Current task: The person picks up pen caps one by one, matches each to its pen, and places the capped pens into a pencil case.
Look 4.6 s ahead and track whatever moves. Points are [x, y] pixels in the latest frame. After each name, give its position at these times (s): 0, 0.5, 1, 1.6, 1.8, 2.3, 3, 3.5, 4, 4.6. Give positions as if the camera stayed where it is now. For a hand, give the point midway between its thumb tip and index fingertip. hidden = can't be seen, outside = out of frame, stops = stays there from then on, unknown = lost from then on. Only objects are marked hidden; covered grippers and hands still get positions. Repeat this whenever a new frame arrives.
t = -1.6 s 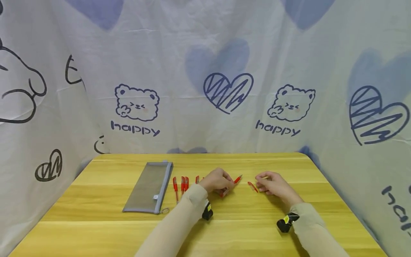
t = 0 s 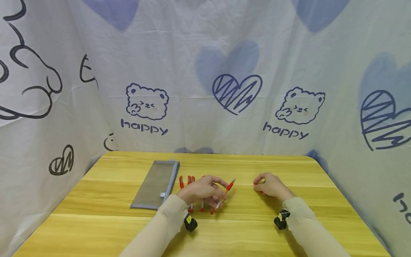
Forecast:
red gel pen: [224, 196] [221, 198] [219, 200] [219, 203] [220, 203] [221, 204] [221, 205] stops
red pen cap: [256, 184] [253, 183] [253, 183] [251, 181] [249, 181] [244, 182] [239, 185] [236, 188] [233, 190] [231, 190]
left hand: [224, 189] [219, 192] [219, 194] [219, 197] [220, 198] [221, 198] [222, 200] [222, 199] [222, 198] [226, 198]
right hand: [250, 184] [247, 180] [247, 176] [248, 171] [247, 171] [242, 173] [238, 176] [235, 178] stops

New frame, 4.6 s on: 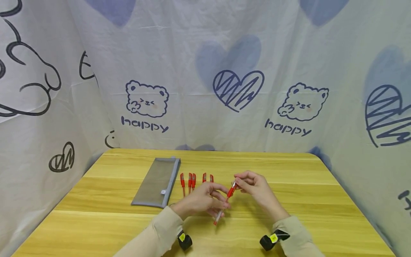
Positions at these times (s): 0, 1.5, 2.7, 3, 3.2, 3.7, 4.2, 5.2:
red gel pen: [225, 203] [223, 194] [237, 205] stops
red pen cap: [232, 188] [223, 182] [245, 192] stops
left hand: [227, 196] [220, 183] [216, 182] [213, 181] [210, 179] [197, 175] [185, 173] [171, 174]
right hand: [233, 176] [244, 168] [245, 171] [244, 172] [244, 171] [243, 172] [242, 172] [222, 175]

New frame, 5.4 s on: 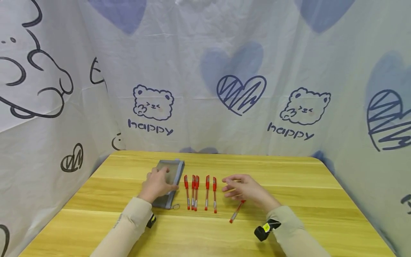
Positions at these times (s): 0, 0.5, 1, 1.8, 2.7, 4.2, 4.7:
gray mesh pencil case: [166, 182] [167, 182] [163, 183] [160, 186] [156, 185] [157, 185] [159, 184]
red gel pen: [187, 192] [187, 192] [187, 192] [187, 192] [187, 192] [173, 194] [174, 200]
left hand: [174, 176] [173, 177] [170, 178] [165, 177] [162, 174] stops
right hand: [222, 178] [217, 178] [209, 177] [190, 173] [185, 174] [178, 184] [178, 184]

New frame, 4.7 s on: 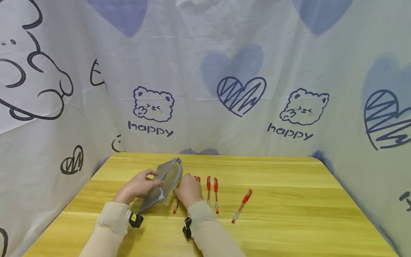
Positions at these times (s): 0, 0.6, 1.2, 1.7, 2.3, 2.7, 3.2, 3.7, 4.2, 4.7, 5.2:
red gel pen: [178, 201] [180, 193] [180, 185] [181, 180] [179, 177] [178, 178] [178, 178] [179, 182] [180, 178] [180, 181] [179, 186]
left hand: [163, 175] [163, 176] [162, 176] [163, 176] [165, 175] [164, 176] [166, 177] [166, 180] [167, 178] [167, 178] [170, 181]
right hand: [180, 185] [181, 182] [183, 174] [186, 169] [184, 167] [182, 168] [180, 169] [181, 171] [183, 168] [182, 169] [180, 173]

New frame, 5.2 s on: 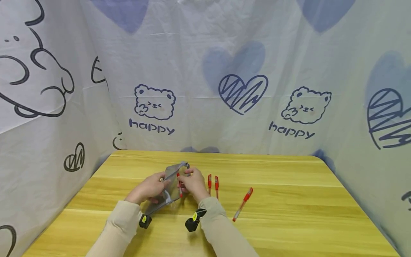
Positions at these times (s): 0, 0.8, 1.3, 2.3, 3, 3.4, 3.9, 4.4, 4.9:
red gel pen: [180, 184] [179, 180] [172, 188] [166, 190] [165, 184] stops
red gel pen: hidden hidden hidden [198, 194] [198, 194] [198, 191] [192, 192] [188, 193] [187, 194]
left hand: [171, 180] [167, 172] [167, 173] [166, 174] [165, 172] stops
right hand: [181, 172] [182, 169] [179, 170] [185, 172] [195, 179] [195, 179] [192, 179] [189, 181] [189, 180]

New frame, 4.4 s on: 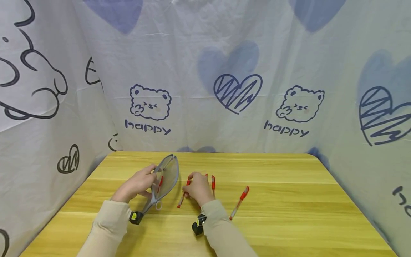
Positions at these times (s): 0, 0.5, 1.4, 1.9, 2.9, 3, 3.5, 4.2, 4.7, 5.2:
red gel pen: [184, 193] [183, 194] [183, 198] [184, 197] [184, 180] [184, 178] [178, 177] [172, 180] hidden hidden
right hand: [185, 181] [185, 180] [186, 181] [186, 181] [185, 171] [186, 169] [181, 167] [174, 169] [172, 171] [182, 167]

